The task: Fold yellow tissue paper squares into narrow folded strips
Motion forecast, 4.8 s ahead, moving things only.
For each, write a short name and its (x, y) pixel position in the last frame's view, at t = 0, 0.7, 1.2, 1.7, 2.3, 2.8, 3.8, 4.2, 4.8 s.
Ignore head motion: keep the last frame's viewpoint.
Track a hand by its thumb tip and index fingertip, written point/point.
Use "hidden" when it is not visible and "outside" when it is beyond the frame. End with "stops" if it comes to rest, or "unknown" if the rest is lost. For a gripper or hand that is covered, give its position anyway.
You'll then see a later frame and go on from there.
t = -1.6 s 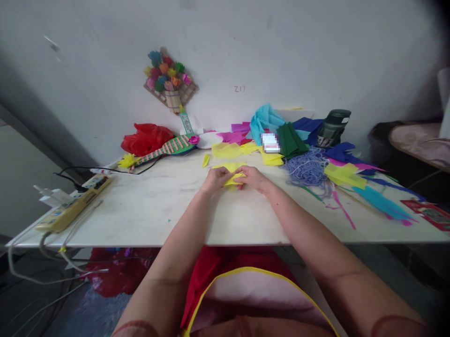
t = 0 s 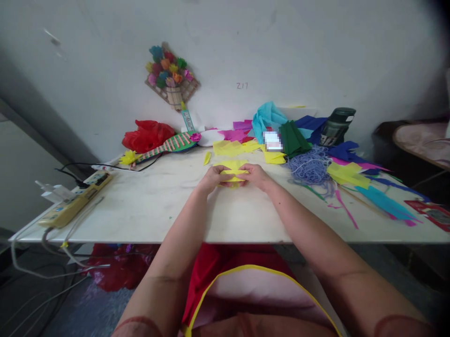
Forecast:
left hand: (234, 176)/(231, 173) (231, 174)/(231, 169) (228, 174)/(230, 170) (226, 174)/(231, 171) (224, 176)/(229, 171) (225, 171)/(226, 171) (226, 170)/(226, 168) stops
right hand: (235, 177)/(238, 173) (240, 172)/(238, 168) stops

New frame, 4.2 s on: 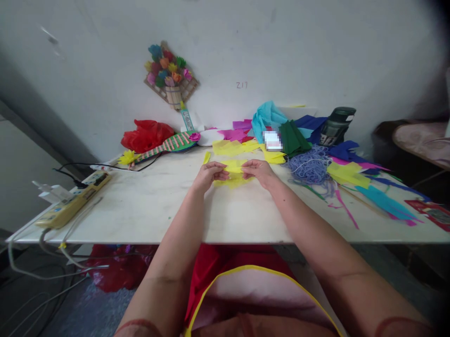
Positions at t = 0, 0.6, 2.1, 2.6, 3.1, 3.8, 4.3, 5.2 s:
left hand: (223, 170)/(225, 167) (225, 170)/(224, 167) (234, 173)/(226, 179) (239, 175)/(232, 181) (240, 176)/(233, 181) (239, 174)/(231, 181) (238, 175)/(232, 181) (227, 163)/(221, 170)
right hand: (241, 169)/(243, 167) (240, 170)/(242, 168) (239, 166)/(243, 173) (237, 169)/(241, 175) (236, 170)/(241, 176) (240, 167)/(241, 169) (238, 167)/(241, 172) (242, 167)/(244, 176)

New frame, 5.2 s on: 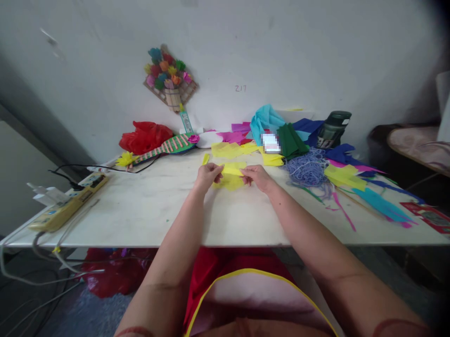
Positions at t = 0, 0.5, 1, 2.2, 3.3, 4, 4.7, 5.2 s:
yellow tissue paper piece: (233, 171) (233, 170) (232, 170) (194, 168) (192, 173) stops
yellow tissue paper piece: (231, 183) (231, 183) (231, 183) (231, 183) (228, 176) (219, 170) (233, 174) (232, 190)
left hand: (225, 165)/(220, 172) (229, 168)/(227, 174) (230, 165)/(228, 170) (198, 165)/(199, 161) (222, 168)/(221, 172) (216, 167)/(219, 164) (218, 162)/(230, 168) (225, 172)/(226, 175)
right hand: (240, 170)/(243, 178) (237, 169)/(239, 177) (234, 171)/(235, 178) (239, 181)/(233, 183) (240, 176)/(235, 165) (235, 179)/(226, 178) (241, 168)/(244, 172) (238, 178)/(240, 180)

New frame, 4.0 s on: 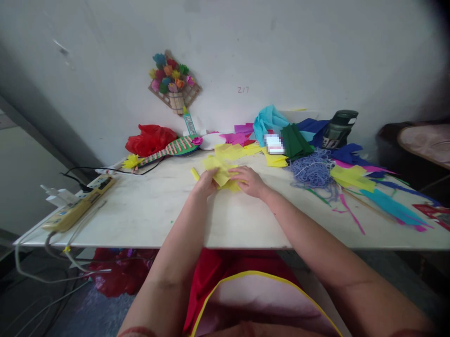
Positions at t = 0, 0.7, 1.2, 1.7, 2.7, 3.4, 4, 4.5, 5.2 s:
yellow tissue paper piece: (223, 171) (237, 175) (235, 191) (236, 191) (238, 190) (240, 190) (240, 191) stops
left hand: (220, 169)/(223, 165) (221, 164)/(233, 169) (229, 174)/(230, 176) (230, 178)/(229, 180) (232, 178)/(230, 178) (229, 177)/(231, 174) (229, 178)/(232, 175) (230, 180)/(234, 176) (230, 180)/(234, 179)
right hand: (238, 181)/(230, 179) (245, 170)/(247, 173) (242, 179)/(243, 181) (241, 178)/(244, 180) (242, 177)/(240, 175) (245, 176)/(241, 173) (246, 177)/(242, 175) (246, 177)/(243, 176) (242, 176)/(243, 174)

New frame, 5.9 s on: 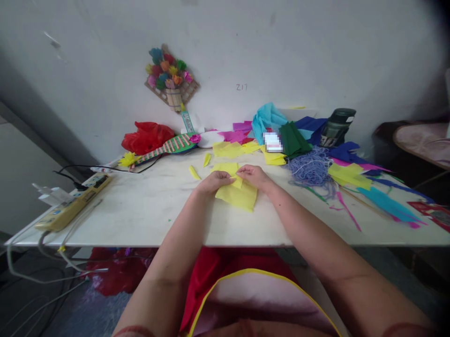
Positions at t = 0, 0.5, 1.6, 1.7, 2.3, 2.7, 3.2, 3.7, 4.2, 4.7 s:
yellow tissue paper piece: (238, 193) (237, 194) (235, 180) (235, 180) (233, 185) stops
left hand: (235, 181)/(231, 183) (236, 179)/(233, 182) (231, 170)/(227, 173) (230, 168)/(226, 172) (228, 167)/(224, 172) (227, 166)/(224, 173) (227, 168)/(223, 175) (225, 167)/(224, 172) (226, 168)/(224, 173) (227, 167)/(221, 177)
right hand: (237, 174)/(237, 175) (237, 175)/(237, 178) (246, 164)/(240, 168) (244, 166)/(240, 169) (239, 175)/(237, 173) (240, 173)/(238, 173) (241, 171)/(237, 167) (240, 172)/(236, 168) (242, 173)/(235, 171) (238, 174)/(234, 174)

